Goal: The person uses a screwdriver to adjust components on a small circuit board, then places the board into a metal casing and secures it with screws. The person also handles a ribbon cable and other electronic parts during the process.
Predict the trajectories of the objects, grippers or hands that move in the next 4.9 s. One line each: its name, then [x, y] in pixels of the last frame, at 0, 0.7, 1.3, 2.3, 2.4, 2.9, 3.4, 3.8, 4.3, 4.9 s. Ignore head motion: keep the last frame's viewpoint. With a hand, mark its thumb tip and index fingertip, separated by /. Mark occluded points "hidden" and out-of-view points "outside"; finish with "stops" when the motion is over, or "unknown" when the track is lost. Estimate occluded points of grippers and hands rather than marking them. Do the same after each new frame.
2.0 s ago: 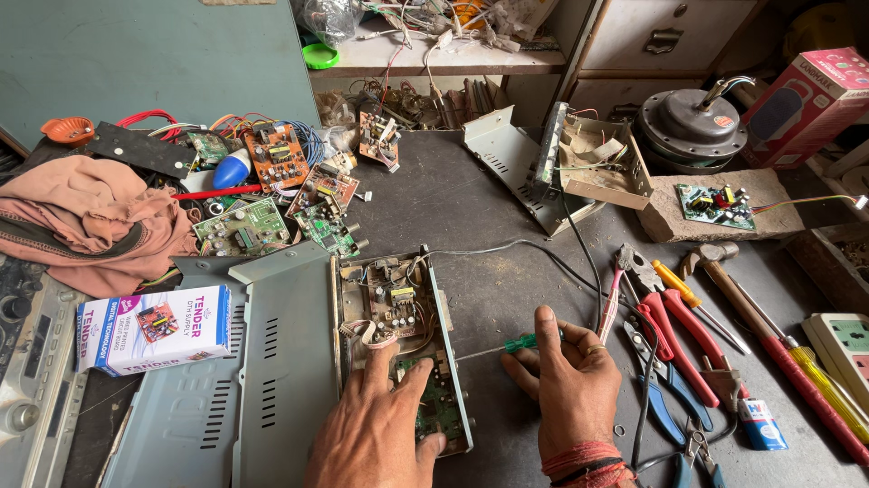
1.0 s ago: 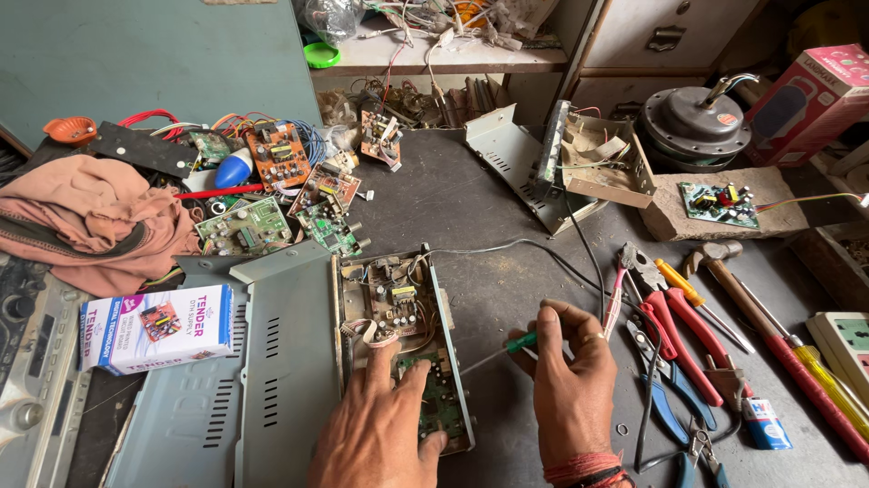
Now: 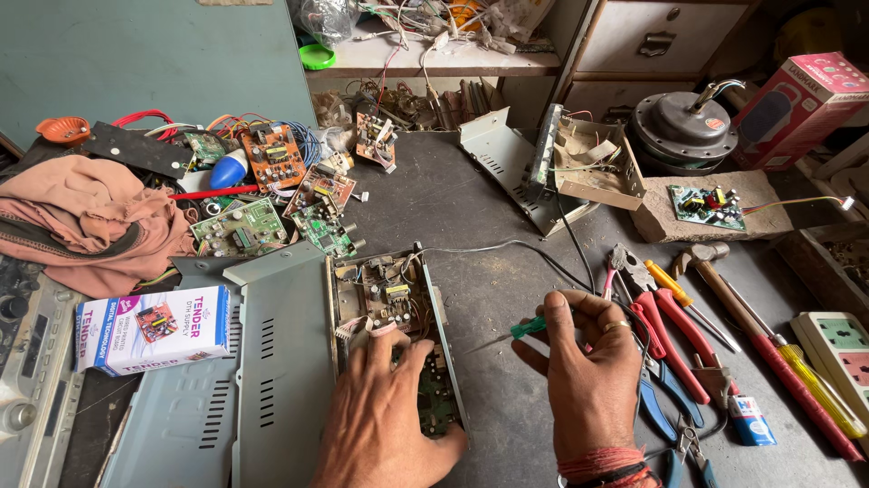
green-handled screwdriver: [523, 329] [515, 337] [528, 317] [520, 321] [518, 319] [516, 315] [525, 326] [510, 373] [492, 374] [483, 373]
left hand: [448, 439]/[418, 343] [448, 432]/[426, 328] [451, 433]/[427, 329] [455, 433]/[431, 328] [454, 433]/[431, 328] [458, 436]/[434, 329] [451, 436]/[433, 333] [438, 449]/[423, 334] [433, 447]/[422, 347] [437, 445]/[418, 353]
right hand: [556, 297]/[553, 302] [550, 307]/[549, 317] [561, 281]/[563, 286] [552, 286]/[552, 292] [553, 287]/[549, 287] [557, 291]/[553, 271] [563, 305]/[555, 282] [483, 360]/[475, 349] [462, 373]/[456, 358] [458, 376]/[456, 361]

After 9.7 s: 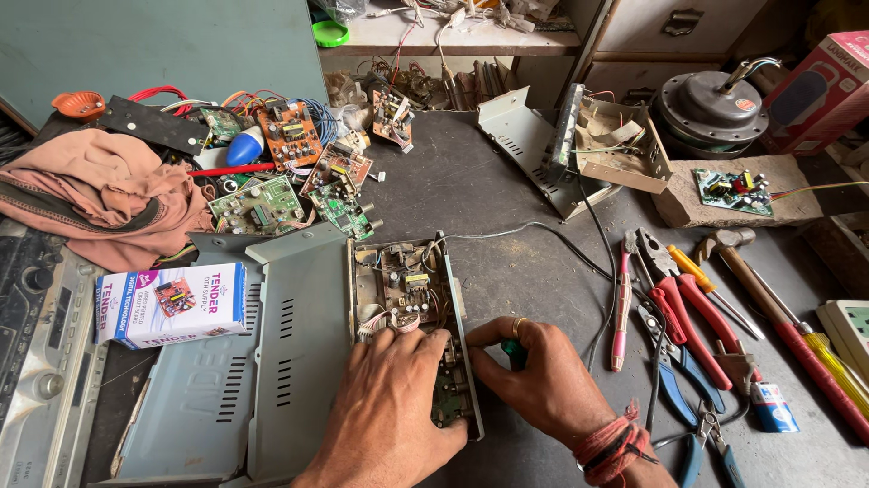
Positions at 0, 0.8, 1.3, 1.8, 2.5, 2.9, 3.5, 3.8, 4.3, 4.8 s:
green-handled screwdriver: [513, 350] [520, 345] [523, 343] [521, 343] [579, 362] [598, 356] [519, 370] [490, 374] [509, 371] [523, 366]
green circuit board with sockets: [449, 386] [451, 387] [452, 388] [451, 389] [453, 386] [452, 388] [439, 403] [437, 405] [448, 398] [444, 333]
white ribbon cable: [379, 321] [379, 321] [379, 321] [379, 321] [379, 321] [379, 321] [392, 352] [405, 331] [403, 340] [403, 340]
left hand: [459, 430]/[434, 328] [463, 427]/[435, 326] [460, 430]/[433, 330] [462, 433]/[435, 329] [463, 424]/[439, 316] [461, 424]/[439, 319] [430, 373]/[431, 322] [413, 392]/[425, 352] [421, 370]/[428, 337] [446, 321]/[421, 281]
right hand: [473, 359]/[469, 345] [474, 349]/[471, 339] [475, 348]/[476, 347] [474, 354]/[477, 345] [546, 386]/[542, 368] [540, 389]/[542, 368] [461, 366]/[462, 361] [460, 378]/[448, 334] [459, 383]/[460, 328] [475, 352]/[478, 349]

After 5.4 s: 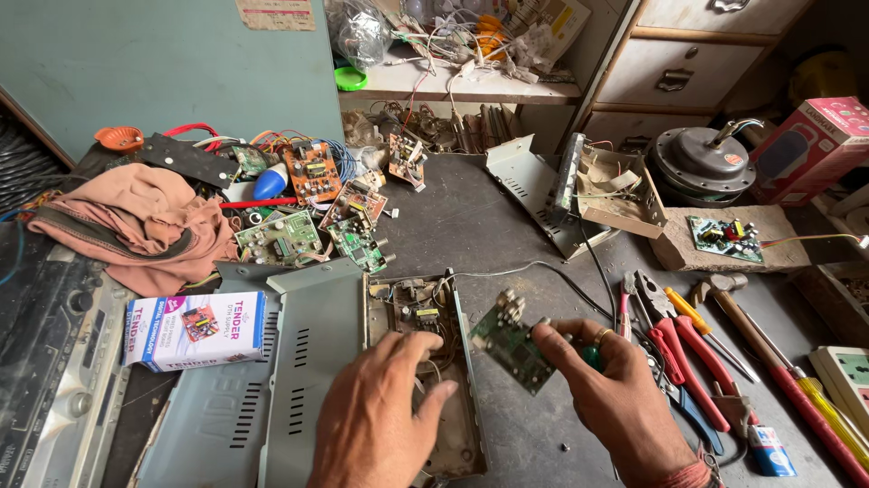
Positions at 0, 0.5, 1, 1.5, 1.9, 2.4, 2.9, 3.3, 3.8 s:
green-handled screwdriver: [589, 357] [606, 332] [548, 240] [501, 373] [538, 351] [505, 301] [513, 377] stops
open metal casing with power board: [424, 373] [420, 373] [418, 372] [421, 386] [434, 426] [445, 422] [448, 422] [450, 420] [454, 417]
green circuit board with sockets: [513, 344] [533, 302] [516, 228] [481, 254] stops
grey vented metal cover: [315, 373] [315, 373] [315, 373] [315, 373] [306, 418] stops
grey power cord: [539, 263] [539, 263] [539, 263] [539, 263] [539, 263] [474, 282] [463, 283] [458, 276] [458, 273]
left hand: [445, 393]/[428, 344] [435, 411]/[422, 361] [414, 423]/[420, 376] [416, 464]/[412, 448] [446, 439]/[421, 435] [438, 378]/[398, 315] [410, 320]/[405, 325] [403, 319]/[394, 313] [429, 352]/[418, 316]
right hand: [543, 331]/[546, 343] [558, 316]/[560, 321] [506, 236]/[527, 230] [461, 382]/[479, 337] [504, 339]/[509, 334] [466, 291]/[451, 318] [470, 387]/[468, 339] stops

